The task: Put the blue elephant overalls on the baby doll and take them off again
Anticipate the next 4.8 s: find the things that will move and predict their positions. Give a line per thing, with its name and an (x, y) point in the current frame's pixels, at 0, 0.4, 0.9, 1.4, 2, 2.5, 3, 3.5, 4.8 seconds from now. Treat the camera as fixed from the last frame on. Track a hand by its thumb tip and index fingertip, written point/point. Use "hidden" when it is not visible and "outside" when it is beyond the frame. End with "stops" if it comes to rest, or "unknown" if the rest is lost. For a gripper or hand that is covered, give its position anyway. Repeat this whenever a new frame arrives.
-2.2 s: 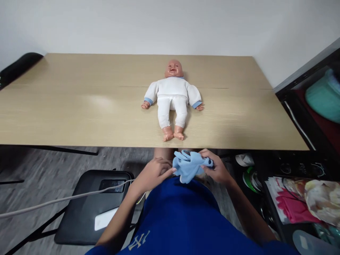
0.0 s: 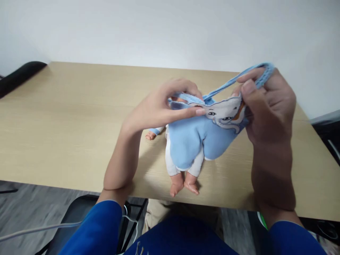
blue elephant overalls: (205, 126) (199, 131) (205, 131) (208, 126) (202, 132) (203, 132) (199, 139) (204, 166) (192, 161)
left hand: (209, 113)/(199, 102) (213, 106)/(201, 101) (204, 132)/(194, 120) (206, 125)/(191, 116) (198, 133)/(194, 115) (194, 138)/(185, 124) (188, 140)/(181, 123) (197, 182)/(185, 163) (178, 154)/(178, 151)
right hand: (240, 80)/(235, 85) (234, 120)/(242, 68) (220, 138)/(238, 120) (222, 132)/(220, 116) (206, 138)/(199, 120) (208, 144)/(195, 125) (208, 168)/(189, 145) (206, 169)/(190, 147) (189, 152)/(190, 145)

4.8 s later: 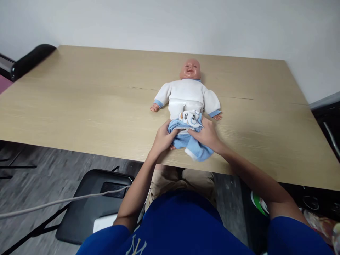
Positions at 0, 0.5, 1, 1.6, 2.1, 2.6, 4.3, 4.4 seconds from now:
blue elephant overalls: (190, 136) (186, 143) (187, 147) (186, 131) (191, 134) (193, 134) (191, 123) (191, 123)
left hand: (178, 128)/(178, 127) (171, 137)/(169, 133) (172, 141)/(173, 133) (172, 124)/(173, 124) (186, 125)/(183, 103) (197, 126)/(199, 121) (191, 128)/(197, 124) (192, 127)/(198, 123)
right hand: (188, 128)/(190, 122) (180, 141)/(179, 129) (182, 143)/(183, 133) (184, 137)/(189, 131) (198, 129)/(200, 121) (198, 137)/(198, 136) (206, 129)/(192, 122) unknown

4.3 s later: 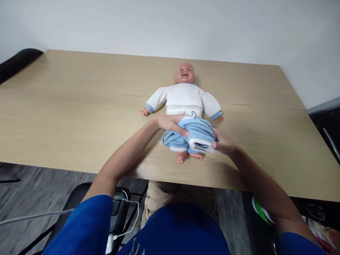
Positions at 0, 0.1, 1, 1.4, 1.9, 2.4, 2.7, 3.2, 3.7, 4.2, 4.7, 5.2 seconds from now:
blue elephant overalls: (190, 135) (190, 135) (195, 150) (194, 151) (192, 147) (194, 143) (192, 138) (186, 134) (184, 134) (185, 133) (185, 127) (185, 124)
left hand: (190, 142)/(196, 135) (191, 141)/(197, 134) (193, 145)/(198, 135) (188, 150)/(199, 134) (190, 149)/(199, 131) (189, 147)/(200, 132) (191, 146)/(188, 139) (175, 134)/(173, 129) (170, 122)/(170, 123) (170, 124)/(166, 119) (173, 112)/(167, 108) (176, 106)/(174, 107)

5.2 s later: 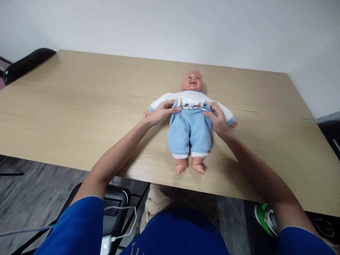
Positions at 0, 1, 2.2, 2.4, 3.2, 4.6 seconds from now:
left hand: (183, 109)/(180, 110) (173, 121)/(171, 117) (177, 111)/(171, 114) (175, 107)/(169, 112) (173, 106)/(171, 112) (172, 108)/(170, 113)
right hand: (200, 110)/(205, 113) (206, 122)/(209, 122) (204, 113)/(204, 117) (208, 115)/(205, 116) (212, 112)/(210, 114) (211, 117)/(212, 120)

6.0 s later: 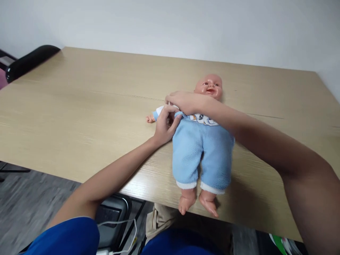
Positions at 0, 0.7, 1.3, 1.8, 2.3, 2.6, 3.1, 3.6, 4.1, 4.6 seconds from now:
left hand: (181, 114)/(178, 114) (172, 119)/(171, 114) (169, 109)/(168, 109) (174, 100)/(171, 107) unknown
right hand: (167, 110)/(170, 106) (186, 104)/(177, 101) (186, 106)/(195, 107) (188, 103)/(195, 105) (192, 98)/(199, 102) (195, 96)/(200, 101) (203, 90)/(205, 98) (201, 101)/(211, 104) (232, 122)/(232, 115) (250, 135)/(269, 120)

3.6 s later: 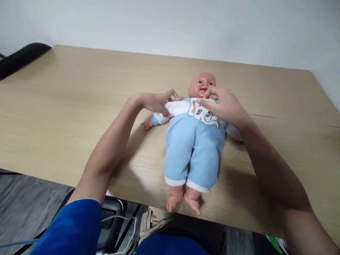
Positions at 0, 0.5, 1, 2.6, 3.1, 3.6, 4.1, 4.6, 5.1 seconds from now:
left hand: (174, 101)/(169, 91) (176, 100)/(175, 92) (230, 120)/(227, 115) (220, 105)/(216, 108) (215, 103)/(221, 96) (213, 106)/(223, 102) (216, 107)/(219, 102) (228, 116)/(223, 115) (224, 120)/(221, 118)
right hand: (193, 101)/(204, 104) (224, 122)/(226, 114) (243, 135)/(261, 120) unknown

